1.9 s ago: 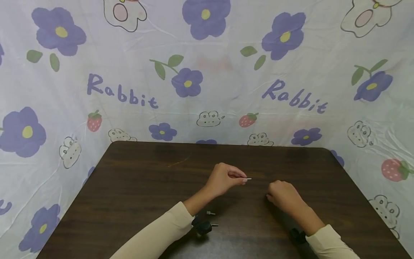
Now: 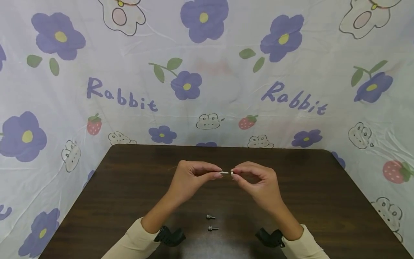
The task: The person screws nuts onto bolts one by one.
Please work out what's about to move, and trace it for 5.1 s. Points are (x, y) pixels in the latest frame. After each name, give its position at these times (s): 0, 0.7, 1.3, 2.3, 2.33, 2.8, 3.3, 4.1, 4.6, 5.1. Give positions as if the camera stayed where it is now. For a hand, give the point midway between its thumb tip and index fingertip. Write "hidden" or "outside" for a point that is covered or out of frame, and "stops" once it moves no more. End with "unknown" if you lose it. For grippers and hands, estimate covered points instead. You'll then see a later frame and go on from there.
right hand: (234, 171) (230, 169) (228, 170) stops

